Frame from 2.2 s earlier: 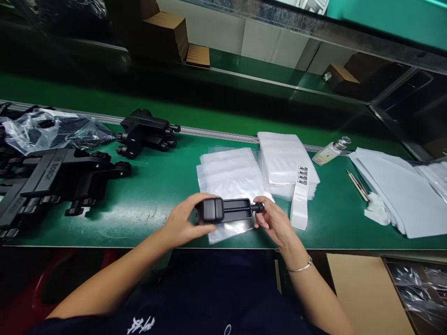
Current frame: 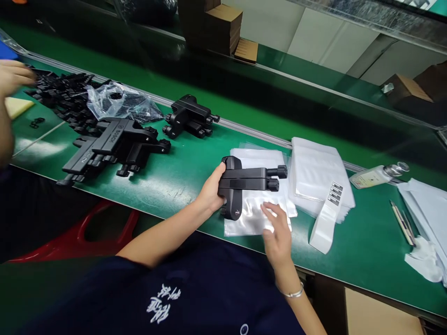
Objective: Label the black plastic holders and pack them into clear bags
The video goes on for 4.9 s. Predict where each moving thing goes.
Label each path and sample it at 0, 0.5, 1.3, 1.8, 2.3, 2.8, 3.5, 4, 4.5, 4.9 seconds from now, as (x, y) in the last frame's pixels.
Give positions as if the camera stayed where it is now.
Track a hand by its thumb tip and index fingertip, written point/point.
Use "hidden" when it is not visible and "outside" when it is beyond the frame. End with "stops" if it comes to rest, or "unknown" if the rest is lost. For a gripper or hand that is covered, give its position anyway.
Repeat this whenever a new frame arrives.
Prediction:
black plastic holder: (247, 180) (276, 204) (290, 226) (268, 209) (248, 206) (259, 195) (262, 196) (262, 196) (256, 198) (257, 202)
white strip of barcode labels: (327, 218) (327, 218) (327, 218) (327, 218) (327, 218) (315, 212) (304, 239) (315, 229) (328, 212) (328, 212)
small barcode label: hidden hidden hidden hidden hidden hidden (331, 222) (366, 205) (295, 204) (261, 206)
left hand: (226, 161)/(235, 168) (263, 196)/(266, 178) (261, 239)/(280, 203) (248, 192)/(254, 199) (250, 181)/(257, 187) (265, 179)/(260, 168) (343, 226)/(334, 219) (324, 222)/(335, 211) (245, 190)/(252, 182) (251, 199)/(259, 188)
right hand: (266, 226)/(260, 205) (295, 210)/(289, 201) (308, 241)/(310, 217) (296, 215)/(289, 215) (265, 225)/(270, 208) (336, 207)/(338, 203) (338, 229)/(334, 224) (343, 218)/(361, 209) (309, 206)/(304, 212) (267, 200)/(269, 209)

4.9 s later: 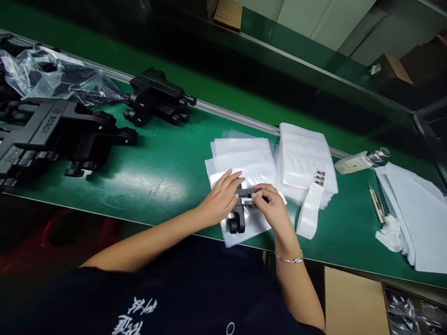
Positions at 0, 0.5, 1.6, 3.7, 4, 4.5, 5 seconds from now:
black plastic holder: (242, 198) (240, 198) (244, 203) (307, 251) (265, 223) (281, 202) (278, 222)
small barcode label: (247, 201) (245, 201) (245, 203) hidden (270, 221) (276, 200) hidden
clear plastic bag: (248, 207) (248, 207) (248, 207) (247, 202) (246, 199) (267, 203) (303, 246)
left hand: (236, 194)/(244, 181) (236, 194)/(245, 181) (240, 185)/(249, 184) (234, 205)/(235, 210) (239, 192)/(235, 199) (272, 217)/(281, 211) (292, 243)/(315, 238)
right hand: (253, 194)/(255, 203) (251, 194)/(254, 202) (257, 209)/(256, 187) (299, 233)/(283, 214) (280, 234)/(279, 215) (284, 221)/(288, 213) (272, 240)/(265, 234)

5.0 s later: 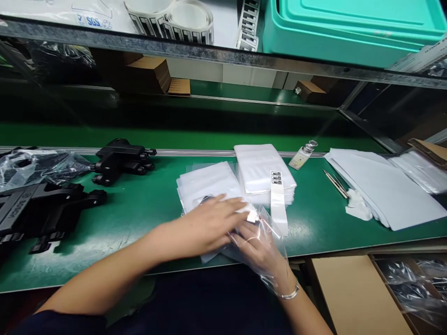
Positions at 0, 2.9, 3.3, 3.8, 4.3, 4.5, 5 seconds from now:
black plastic holder: (223, 221) (35, 170) stops
black plastic holder: (28, 205) (185, 215) (203, 216) (211, 214) (200, 222) (211, 216) (218, 219)
clear plastic bag: (248, 234) (31, 170) stops
left hand: (238, 235)/(256, 224) (183, 226)/(192, 209) (190, 210)/(195, 200) (198, 219)/(198, 200) (195, 202)/(201, 208) (195, 224)/(197, 201) (195, 234)/(203, 221)
right hand: (237, 244)/(225, 239) (205, 222)/(201, 198) (238, 210)/(233, 206) (243, 208)/(237, 213) (238, 229)/(226, 223) (243, 222)/(241, 212) (247, 219)/(247, 210)

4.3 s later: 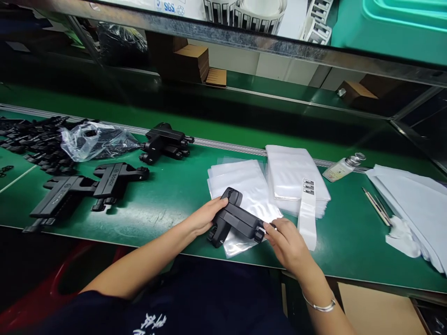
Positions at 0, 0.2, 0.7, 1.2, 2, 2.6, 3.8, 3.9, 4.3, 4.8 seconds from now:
black plastic holder: (236, 220) (246, 216) (251, 221) (239, 233) (240, 230) (240, 226) (241, 210) (237, 206) (233, 190) (254, 226)
left hand: (231, 199)/(232, 205) (232, 221)/(233, 198) (229, 230)/(239, 219) (228, 211)/(232, 204) (226, 242)/(225, 212) (227, 231)/(223, 207) (224, 202)/(226, 191) (218, 190)/(223, 189) (208, 176)/(220, 182) (246, 217)/(256, 185)
right hand: (271, 235)/(262, 227) (275, 229)/(275, 218) (281, 227)/(281, 218) (270, 251)/(265, 234) (275, 223)/(261, 224) (276, 221)/(267, 229) (268, 212)/(265, 207) (265, 215)/(262, 204) (242, 240)/(245, 216) (271, 215)/(255, 213)

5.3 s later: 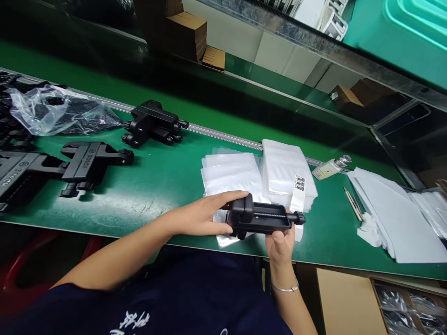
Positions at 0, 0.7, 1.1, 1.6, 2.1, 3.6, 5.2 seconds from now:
black plastic holder: (260, 217) (239, 207) (233, 208) (240, 194) (247, 196) (233, 201) (237, 201)
white strip of barcode labels: (298, 201) (298, 201) (298, 201) (289, 208) (280, 232) (296, 201) (296, 201)
small barcode label: hidden hidden hidden hidden (302, 211) (239, 206) hidden
left hand: (231, 231)/(247, 194) (222, 188)/(230, 199) (228, 186)/(235, 195) (236, 181)/(232, 168) (306, 214)/(299, 208) (227, 201)/(235, 189) unknown
right hand: (275, 228)/(276, 208) (261, 216)/(263, 208) (253, 227)/(261, 202) (302, 197)/(304, 190) (309, 224)/(308, 214) (244, 200)/(245, 207) (249, 211)/(247, 194)

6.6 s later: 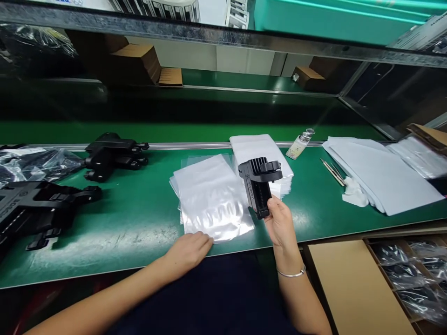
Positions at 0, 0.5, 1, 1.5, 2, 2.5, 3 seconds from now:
black plastic holder: (259, 184) (265, 199) (248, 232) (241, 210) (252, 233) (228, 197) (187, 210)
small barcode label: hidden hidden hidden (247, 211) (239, 206) (231, 200) hidden
clear plastic bag: (217, 207) (211, 216) (206, 211) (204, 187) (187, 213) (201, 199) (212, 229)
left hand: (202, 246)/(213, 244) (194, 228)/(192, 234) (198, 212)/(198, 217) (203, 222)/(205, 229) (206, 218)/(206, 226) (222, 227)/(224, 232) (191, 232)/(209, 214)
right hand: (268, 198)/(259, 193) (269, 204)/(259, 192) (254, 223)/(244, 213) (255, 225)/(256, 208) (260, 226)/(255, 214) (241, 216)/(248, 203) (205, 229)/(204, 227)

